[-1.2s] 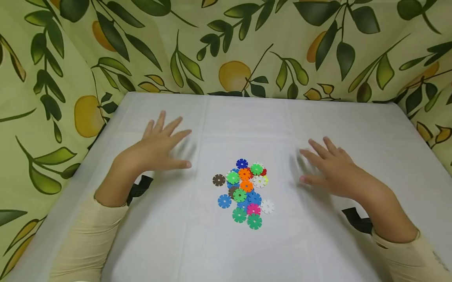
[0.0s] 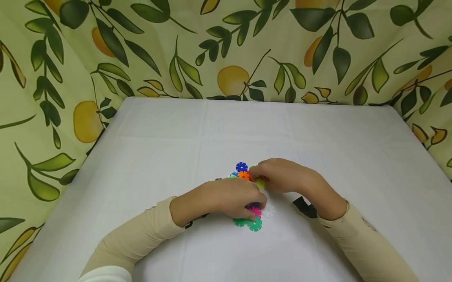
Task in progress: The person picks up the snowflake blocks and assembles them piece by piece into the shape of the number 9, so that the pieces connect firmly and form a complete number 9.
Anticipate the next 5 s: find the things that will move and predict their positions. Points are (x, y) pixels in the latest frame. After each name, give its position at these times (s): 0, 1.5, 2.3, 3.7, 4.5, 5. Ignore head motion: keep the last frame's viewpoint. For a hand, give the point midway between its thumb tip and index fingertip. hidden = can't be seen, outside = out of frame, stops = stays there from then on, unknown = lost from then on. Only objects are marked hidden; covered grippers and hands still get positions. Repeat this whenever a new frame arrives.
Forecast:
pink snowflake block: (256, 211) (233, 143) (240, 141) (229, 145) (225, 146) (225, 142)
yellow snowflake block: (260, 184) (260, 139) (254, 142) (239, 149) (235, 145) (236, 141)
dark blue snowflake block: (242, 167) (242, 167) (242, 167) (242, 167) (254, 169) (259, 171)
light green snowflake block: (254, 169) (254, 169) (254, 169) hidden (261, 166) (264, 170)
left hand: (258, 219) (235, 150) (243, 148) (241, 149) (235, 152) (241, 144)
right hand: (264, 185) (263, 138) (259, 143) (246, 145) (258, 173) (261, 176)

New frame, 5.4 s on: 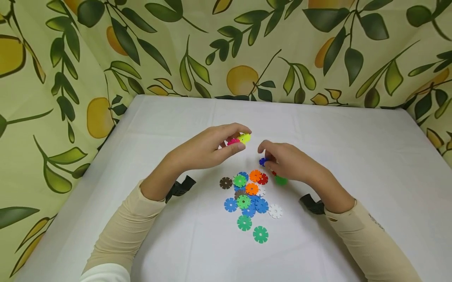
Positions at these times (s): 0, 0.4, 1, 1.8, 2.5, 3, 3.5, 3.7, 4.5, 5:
pink snowflake block: (234, 142) (234, 144) (238, 142) (242, 142) (242, 143) (240, 157) (249, 157) (244, 155) (241, 170) (238, 178)
yellow snowflake block: (244, 138) (245, 142) (249, 140) (256, 145) (256, 147) (252, 149) (249, 151) (245, 148) (244, 160) (241, 166)
dark blue snowflake block: (263, 162) (273, 141) (270, 141) (268, 143) (265, 146) (244, 137) (251, 142) (248, 136) (248, 149) (247, 156)
red snowflake block: (263, 179) (263, 179) (263, 179) (263, 179) (263, 179) (263, 179) (261, 178) (261, 175) (264, 143) (259, 151)
left hand: (250, 142) (249, 143) (256, 141) (259, 144) (260, 148) (249, 149) (256, 145) (251, 140) (251, 148) (249, 154)
right hand: (265, 164) (273, 145) (272, 149) (270, 150) (267, 152) (266, 159) (265, 181) (266, 180) (266, 146) (264, 154)

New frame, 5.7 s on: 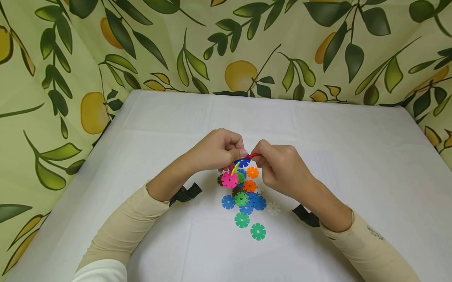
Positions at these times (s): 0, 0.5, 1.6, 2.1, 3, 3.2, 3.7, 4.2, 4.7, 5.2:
pink snowflake block: (230, 179) (238, 180) (253, 148) (231, 165) (235, 168) (237, 174) (235, 178) (220, 159) (212, 161) (209, 164)
dark blue snowflake block: (242, 161) (245, 160) (243, 143) (239, 150) (241, 150) (242, 147) (239, 161) (225, 137) stops
red snowflake block: (254, 156) (256, 151) (251, 140) (251, 147) (253, 147) (254, 144) (252, 147) (238, 135) hidden hidden
red snowflake block: hidden hidden (276, 166) (274, 144) (264, 143) (265, 140) (261, 143) (248, 132) (245, 136) (244, 140)
left hand: (245, 157) (252, 157) (255, 147) (256, 154) (258, 153) (258, 152) (256, 155) (248, 138) (249, 142) (248, 145)
right hand: (260, 158) (256, 158) (279, 171) (274, 152) (265, 155) (267, 153) (266, 156) (255, 153) (247, 175) (246, 180)

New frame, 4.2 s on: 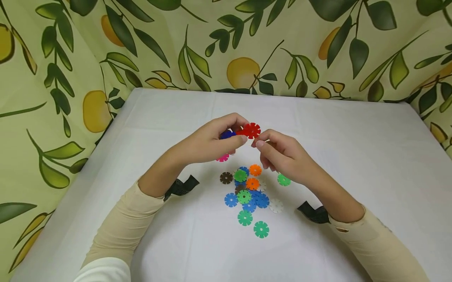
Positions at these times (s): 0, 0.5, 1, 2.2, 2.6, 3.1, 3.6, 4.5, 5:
pink snowflake block: (222, 157) (215, 160) (212, 163) (212, 165) (223, 177) (226, 180) (228, 182) (226, 163) hidden
yellow snowflake block: hidden hidden hidden hidden (224, 166) (229, 168) (230, 174) (223, 156) hidden
dark blue snowflake block: (227, 136) (226, 135) (226, 138) hidden (228, 154) (233, 156) hidden hidden (224, 138)
red snowflake block: (242, 133) hidden hidden hidden hidden hidden hidden (229, 126) (231, 141)
red snowflake block: (251, 130) (249, 134) (247, 138) (245, 136) (247, 138) (252, 140) (255, 143) (238, 122) (239, 133)
orange snowflake block: (255, 170) (255, 170) (254, 174) (266, 153) (266, 142) (266, 143) (263, 145) (254, 123) (254, 134)
light green snowflake block: (240, 175) (240, 175) (242, 174) (255, 171) stops
left hand: (251, 136) (252, 140) (251, 143) (247, 136) (250, 136) (254, 136) (256, 140) (258, 125) (263, 138)
right hand: (258, 151) (250, 173) (249, 178) (268, 159) (267, 150) (266, 152) (269, 151) (251, 188) (252, 188)

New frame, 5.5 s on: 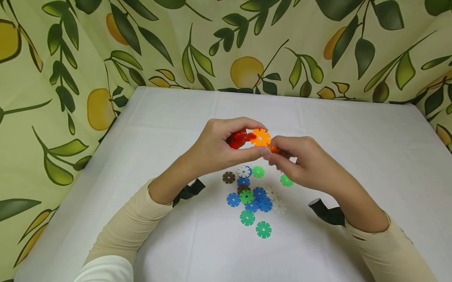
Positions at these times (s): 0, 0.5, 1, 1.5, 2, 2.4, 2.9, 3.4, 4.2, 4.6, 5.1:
pink snowflake block: hidden hidden hidden hidden (234, 162) (247, 165) (245, 170) (242, 167) (236, 157) stops
yellow snowflake block: hidden hidden hidden hidden (231, 157) (239, 166) (236, 169) (234, 166) (228, 160) stops
red snowflake block: (234, 142) (236, 144) (240, 149) (243, 154) hidden hidden hidden hidden hidden hidden hidden
red snowflake block: (243, 137) (246, 139) (249, 144) (251, 147) (239, 126) (232, 135) (222, 147) (227, 149) hidden hidden hidden
orange snowflake block: (260, 138) (262, 140) (263, 146) (263, 151) (254, 122) (243, 129) (229, 139) (231, 142) (235, 148) stops
orange snowflake block: (275, 149) (280, 143) (276, 146) (273, 151) (267, 123) (236, 123) (240, 130) (241, 133) (246, 142) stops
light green snowflake block: (258, 172) (258, 172) (258, 172) (258, 172) (258, 172) (258, 172) (258, 171) (265, 177) (267, 149) (264, 168) hidden
left hand: (267, 144) (270, 144) (271, 153) (271, 157) (262, 128) (256, 127) (247, 123) (248, 125) (249, 135) stops
right hand: (269, 162) (276, 156) (276, 157) (278, 161) (280, 142) (273, 154) (260, 176) (266, 181) (268, 156) (263, 172) (246, 187)

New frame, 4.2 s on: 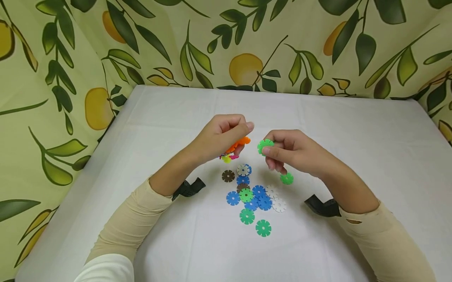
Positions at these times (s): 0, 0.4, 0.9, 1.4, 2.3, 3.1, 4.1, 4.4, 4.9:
light green snowflake block: (266, 147) (262, 167) hidden hidden hidden hidden (258, 173) stops
light green snowflake block: (246, 195) (246, 195) (246, 195) (251, 198) (252, 182) hidden (269, 178) stops
brown snowflake block: (242, 187) (242, 187) (242, 187) hidden hidden (250, 186) (254, 146) stops
right hand: (266, 154) (262, 171) (245, 185) (251, 196) (248, 187) (251, 193) (255, 145) stops

